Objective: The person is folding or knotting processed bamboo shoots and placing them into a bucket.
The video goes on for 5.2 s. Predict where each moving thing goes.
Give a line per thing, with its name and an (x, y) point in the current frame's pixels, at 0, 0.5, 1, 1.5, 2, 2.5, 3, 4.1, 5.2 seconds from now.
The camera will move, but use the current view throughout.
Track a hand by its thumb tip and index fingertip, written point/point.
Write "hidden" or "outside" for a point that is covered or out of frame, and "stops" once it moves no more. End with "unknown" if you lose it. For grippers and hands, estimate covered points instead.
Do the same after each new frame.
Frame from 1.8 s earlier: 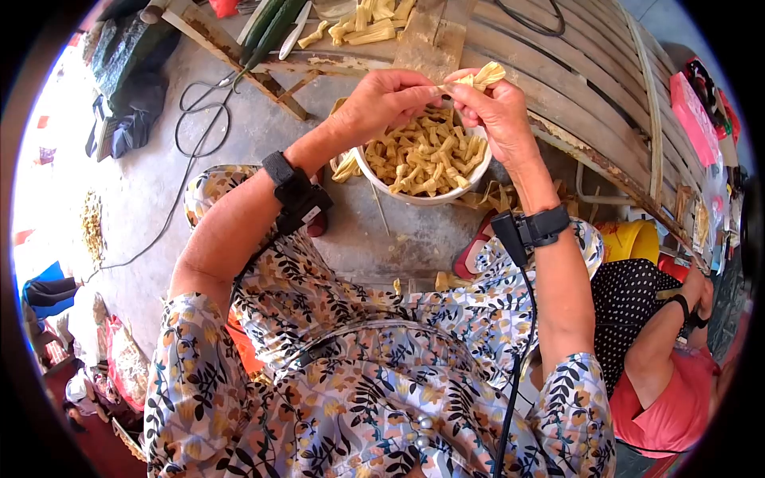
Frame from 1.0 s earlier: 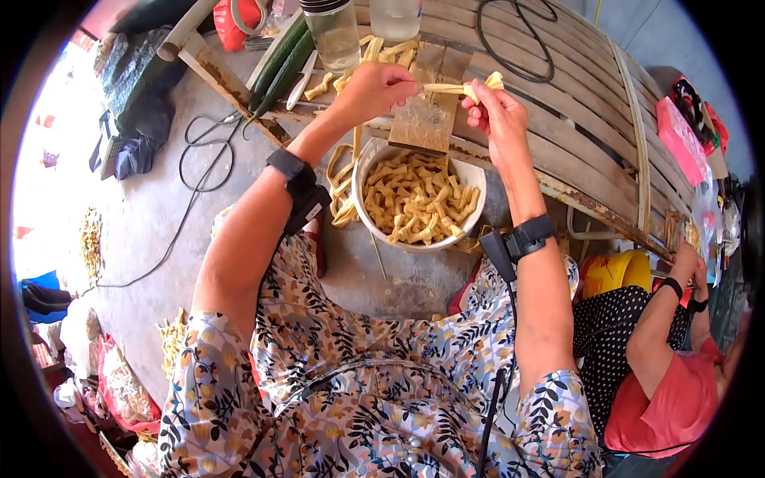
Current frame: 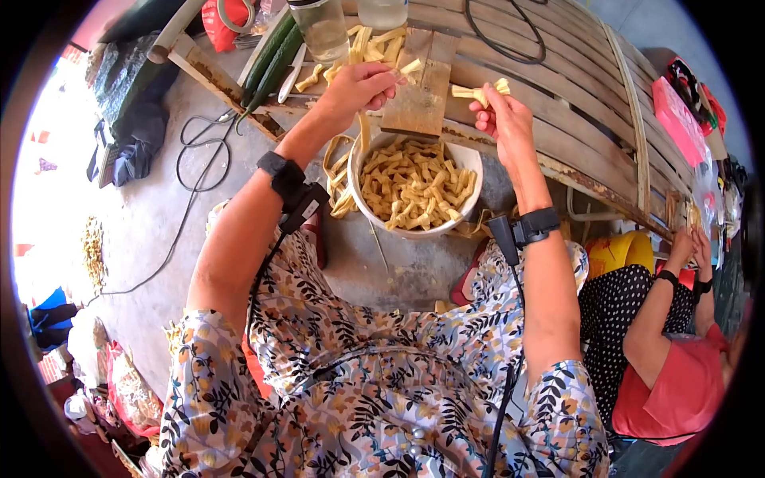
pale yellow bamboo shoot strip: (394, 75) (414, 118) (403, 117) (397, 114) (420, 143) (435, 154) (424, 168) (436, 146) (452, 136)
knotted bamboo shoot piece: (480, 92) (463, 120) (443, 133) (443, 125) hidden hidden hidden hidden hidden
left hand: (397, 77)/(403, 86) (430, 130)/(437, 129) (419, 130)/(420, 133) (414, 123)/(418, 127) (430, 160)/(429, 175) (422, 162)/(425, 151) (404, 146)/(397, 149) (430, 135)/(426, 141) (433, 139)/(438, 157)
right hand: (488, 87)/(477, 97) (449, 126)/(443, 121) (460, 123)/(459, 123) (472, 118)/(467, 121) (436, 140)/(429, 133) (450, 131)/(445, 130) (435, 190)/(414, 199) (433, 147)/(432, 150) (464, 118)/(457, 126)

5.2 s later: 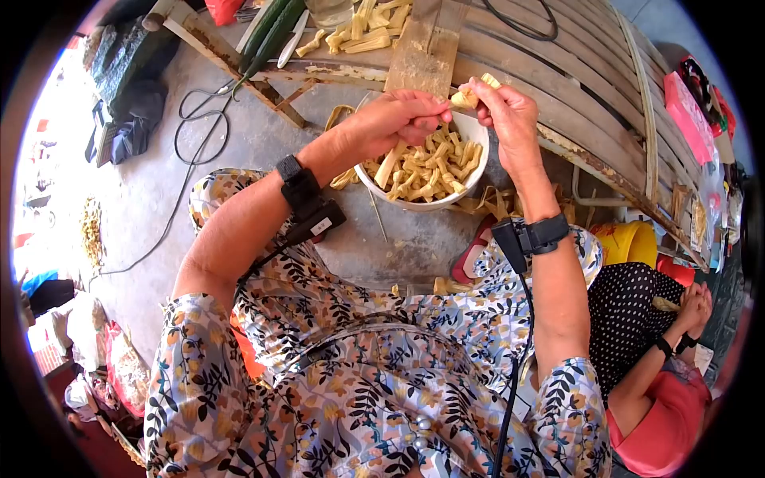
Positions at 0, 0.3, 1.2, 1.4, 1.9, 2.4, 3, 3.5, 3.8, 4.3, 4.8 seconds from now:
pale yellow bamboo shoot strip: (461, 100) (463, 96) (393, 16) (376, 33) (421, 81) (402, 109) (452, 82) (450, 95) (443, 88) (439, 91) (434, 106)
left hand: (442, 103)/(446, 122) (438, 106)/(442, 123) (379, 24)/(394, 24) (402, 38)/(395, 42) (435, 114)/(431, 120) (419, 125)/(432, 94) (456, 125)/(456, 126) (437, 108)/(431, 99) (435, 98)/(427, 90) (432, 101)/(435, 82) (429, 131)/(427, 115)
right hand: (475, 83)/(467, 91) (452, 101)/(447, 98) (417, 96)/(417, 83) (426, 91)/(422, 81) (427, 83)/(428, 81) (407, 111)/(398, 98) (457, 91)/(462, 100) (460, 89)/(460, 114) (454, 87)/(454, 98) (454, 91)/(437, 85) (440, 99)/(429, 115)

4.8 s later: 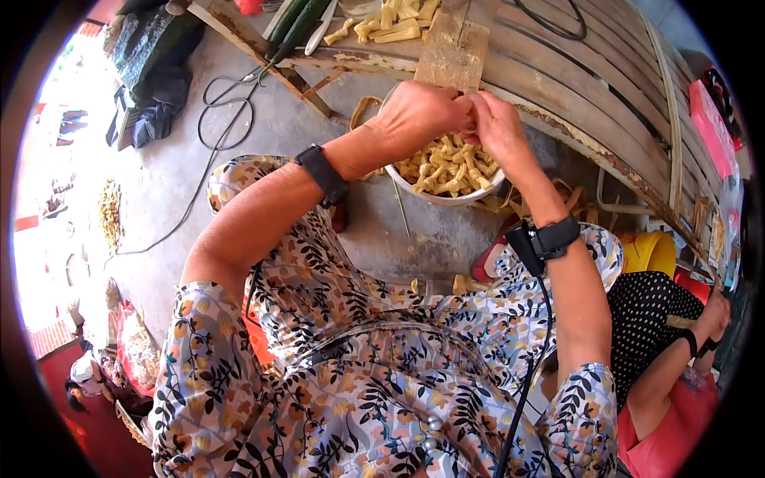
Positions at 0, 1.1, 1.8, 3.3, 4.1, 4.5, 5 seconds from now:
pale yellow bamboo shoot strip: (464, 98) (455, 81) (454, 73) (457, 85) (463, 77) (459, 77) (473, 77)
left hand: (458, 124)/(457, 108) (450, 82)/(450, 77) (461, 79)/(476, 79) (449, 73)/(442, 84) (450, 65)/(452, 79) (443, 57)/(450, 72) (452, 72)/(460, 80)
right hand: (470, 92)/(458, 107) (476, 96)/(470, 101) (482, 94)/(468, 97) (475, 103)/(466, 96) (489, 78)/(478, 76) (494, 78)/(480, 84) (495, 81)/(483, 76)

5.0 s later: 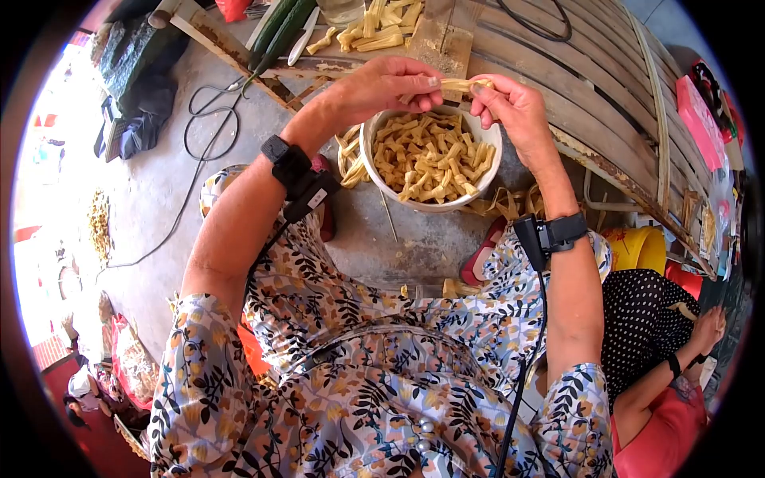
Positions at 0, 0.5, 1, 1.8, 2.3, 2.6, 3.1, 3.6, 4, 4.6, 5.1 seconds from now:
pale yellow bamboo shoot strip: (457, 85) (456, 50) (450, 12) (452, 109) hidden hidden hidden hidden hidden hidden hidden
long pale yellow bamboo shoot strip: hidden hidden hidden hidden (352, 173) (346, 161) (334, 182) (418, 140) (428, 124) (446, 128) (445, 148)
left hand: (436, 80)/(444, 88) (437, 51)/(439, 50) (434, 11)/(434, 10) (424, 75)/(442, 106) (342, 143)/(344, 142) (361, 197)/(364, 180) (333, 184)/(334, 179) (403, 136)/(409, 127) (432, 135)/(431, 135) (451, 126)/(445, 141) (422, 129)/(424, 125)
right hand: (479, 88)/(467, 83) (478, 53)/(470, 55) (470, 15)/(462, 17) (481, 103)/(470, 113) (438, 172)/(437, 159) (438, 165)/(437, 155) (454, 152)/(452, 147) (423, 150)/(410, 128) (480, 110)/(471, 101) (465, 106)/(465, 102) (476, 157)/(477, 156)

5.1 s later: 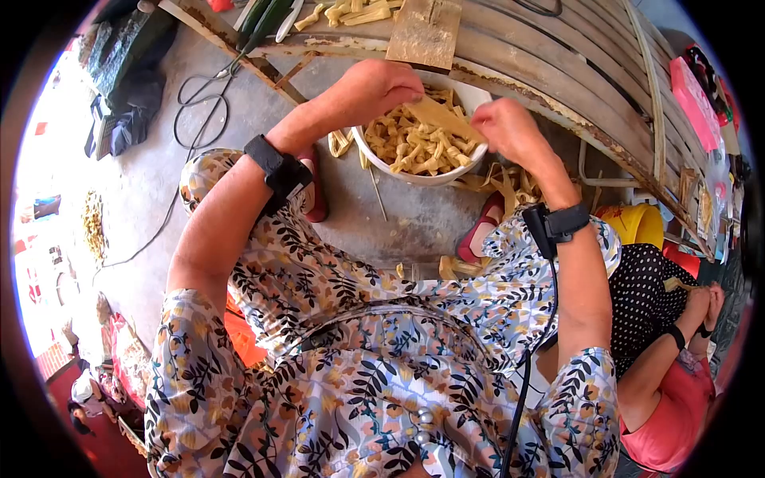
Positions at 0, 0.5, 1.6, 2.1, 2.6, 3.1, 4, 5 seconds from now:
long pale yellow bamboo shoot strip: (440, 116) (453, 108) (458, 89) (447, 89) (454, 93) (449, 87) (443, 34) outside
left hand: (416, 96)/(418, 93) (456, 106)/(470, 118) (444, 74)/(450, 82) (446, 88)/(435, 88) (435, 96)/(440, 113) (428, 86)/(427, 106) (421, 37)/(417, 54) outside
right hand: (472, 126)/(473, 126) (452, 97)/(439, 86) (448, 89)/(450, 94) (453, 95)/(449, 89) (466, 87)/(459, 79) (473, 77)/(468, 79) (470, 34)/(465, 29) outside

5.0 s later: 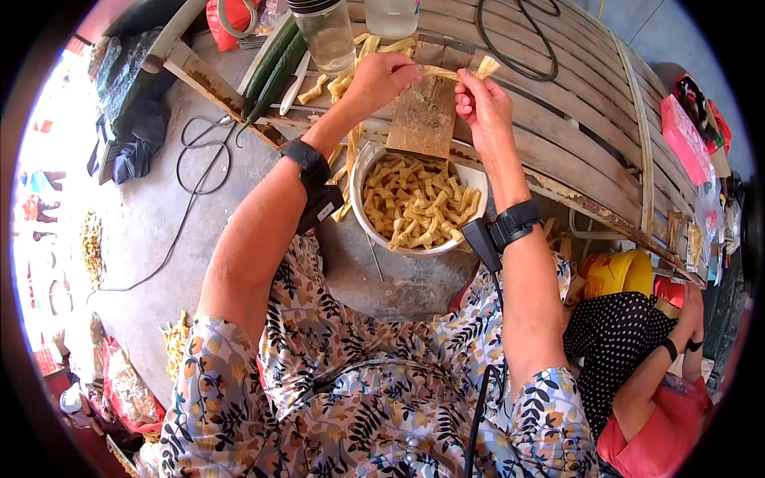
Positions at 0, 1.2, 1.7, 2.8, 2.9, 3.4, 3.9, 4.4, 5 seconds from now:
long pale yellow bamboo shoot strip: (426, 71) (453, 170) (452, 164) (435, 168) (440, 173) (468, 165) (434, 148) (424, 72) (378, 80)
knotted bamboo shoot piece: hidden hidden hidden hidden hidden (483, 158) (486, 136) (481, 78) (471, 93)
left hand: (417, 71)/(416, 79) (433, 180)/(430, 173) (429, 171)/(436, 186) (440, 172)/(426, 161) (440, 160)/(436, 167) (438, 174)/(443, 187) (417, 149)/(416, 167) (412, 72)/(409, 79) (400, 80)/(404, 86)
right hand: (465, 72)/(464, 82) (461, 151)/(457, 154) (454, 189)/(428, 177) (441, 175)/(438, 172) (455, 169)/(450, 162) (445, 173)/(442, 165) (472, 139)/(463, 141) (468, 76)/(463, 85) (467, 93)/(462, 102)

